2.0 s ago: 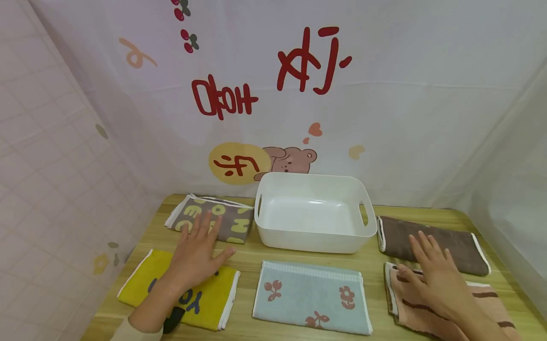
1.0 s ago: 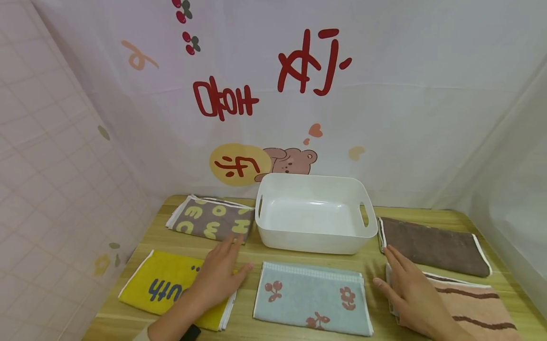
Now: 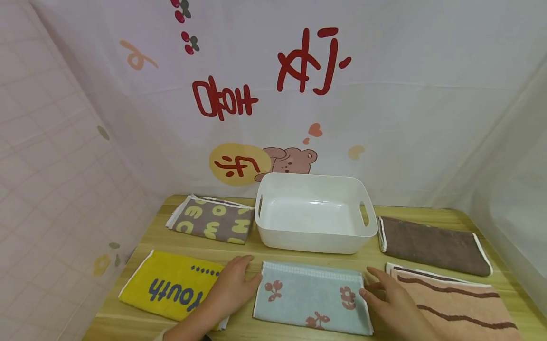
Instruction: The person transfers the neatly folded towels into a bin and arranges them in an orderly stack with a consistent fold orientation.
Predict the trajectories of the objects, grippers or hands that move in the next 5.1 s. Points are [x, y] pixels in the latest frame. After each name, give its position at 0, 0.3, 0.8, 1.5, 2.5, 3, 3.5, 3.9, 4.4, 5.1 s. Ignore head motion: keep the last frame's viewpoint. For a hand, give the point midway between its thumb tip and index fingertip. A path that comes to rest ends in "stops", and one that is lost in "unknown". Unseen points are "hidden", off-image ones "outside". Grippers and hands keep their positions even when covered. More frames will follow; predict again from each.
light blue floral towel: [312, 297] [312, 297] [312, 297] [314, 296] [313, 298] [313, 298] [313, 293] [316, 288] [320, 281] [323, 271]
left hand: [259, 268] [261, 276] [265, 282] [276, 286] [276, 285] [276, 285] [272, 281] [272, 275] [275, 267] [276, 255]
right hand: [365, 280] [364, 281] [363, 281] [357, 287] [355, 290] [355, 292] [358, 290] [363, 281] [369, 274] [375, 260]

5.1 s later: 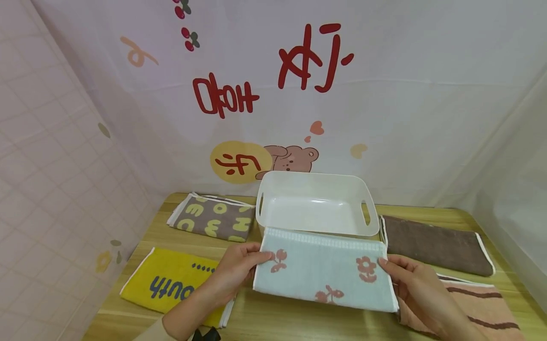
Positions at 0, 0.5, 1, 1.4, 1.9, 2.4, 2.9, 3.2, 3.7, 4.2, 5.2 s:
light blue floral towel: [324, 270] [321, 255] [326, 235] [326, 219] [322, 208] [318, 206] [316, 209] [316, 212] [313, 214] [312, 217] [315, 219]
left hand: [276, 254] [275, 242] [276, 224] [277, 209] [278, 197] [278, 198] [280, 200] [282, 202] [276, 200] [276, 201] [281, 183]
right hand: [376, 260] [377, 245] [376, 224] [373, 207] [367, 196] [363, 193] [360, 196] [356, 198] [353, 205] [352, 210] [363, 187]

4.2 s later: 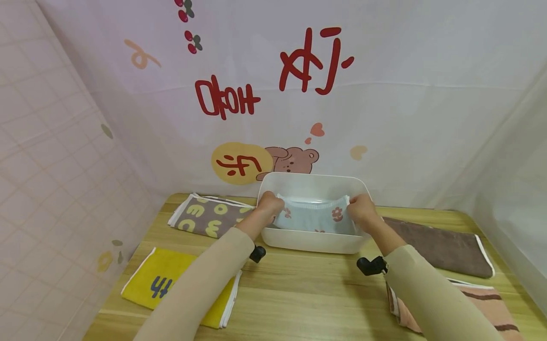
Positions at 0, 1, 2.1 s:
left hand: [276, 201] [281, 184] [328, 216]
right hand: [352, 211] [363, 189] [426, 222]

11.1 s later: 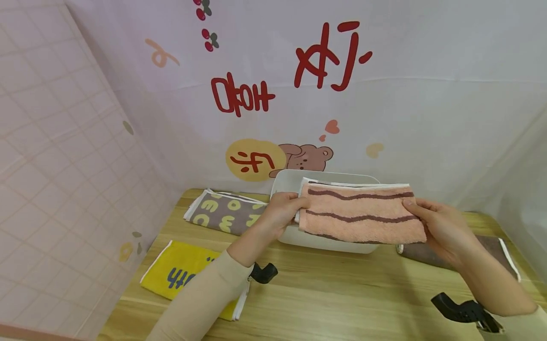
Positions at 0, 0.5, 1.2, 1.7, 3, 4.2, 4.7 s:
peach towel with brown stripes: [359, 212] [349, 203] [338, 201] [331, 206] [327, 215] stops
left hand: [313, 203] [308, 197] [300, 194] [296, 200] [296, 202] [270, 187] [239, 194]
right hand: [407, 201] [393, 191] [378, 191] [369, 196] [365, 200] [357, 195] [337, 205]

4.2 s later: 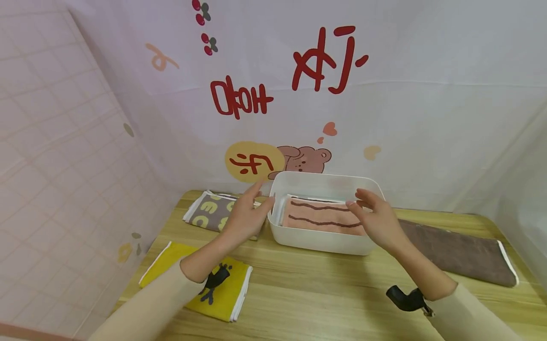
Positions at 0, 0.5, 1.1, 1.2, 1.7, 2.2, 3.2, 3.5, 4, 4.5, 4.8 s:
yellow Youth towel: [203, 286] [203, 286] [203, 286] [203, 286] [203, 286] [203, 286] [195, 278] [195, 277] [197, 276] [203, 274] [207, 271]
left hand: [269, 188] [237, 195] [204, 212] [198, 215] [171, 228] [160, 243] [163, 256] [166, 257] [165, 259] [174, 258] [178, 257]
right hand: [354, 196] [335, 206] [306, 221] [304, 224] [275, 244] [260, 252] [245, 271] [241, 277] [234, 282] [240, 275] [242, 272]

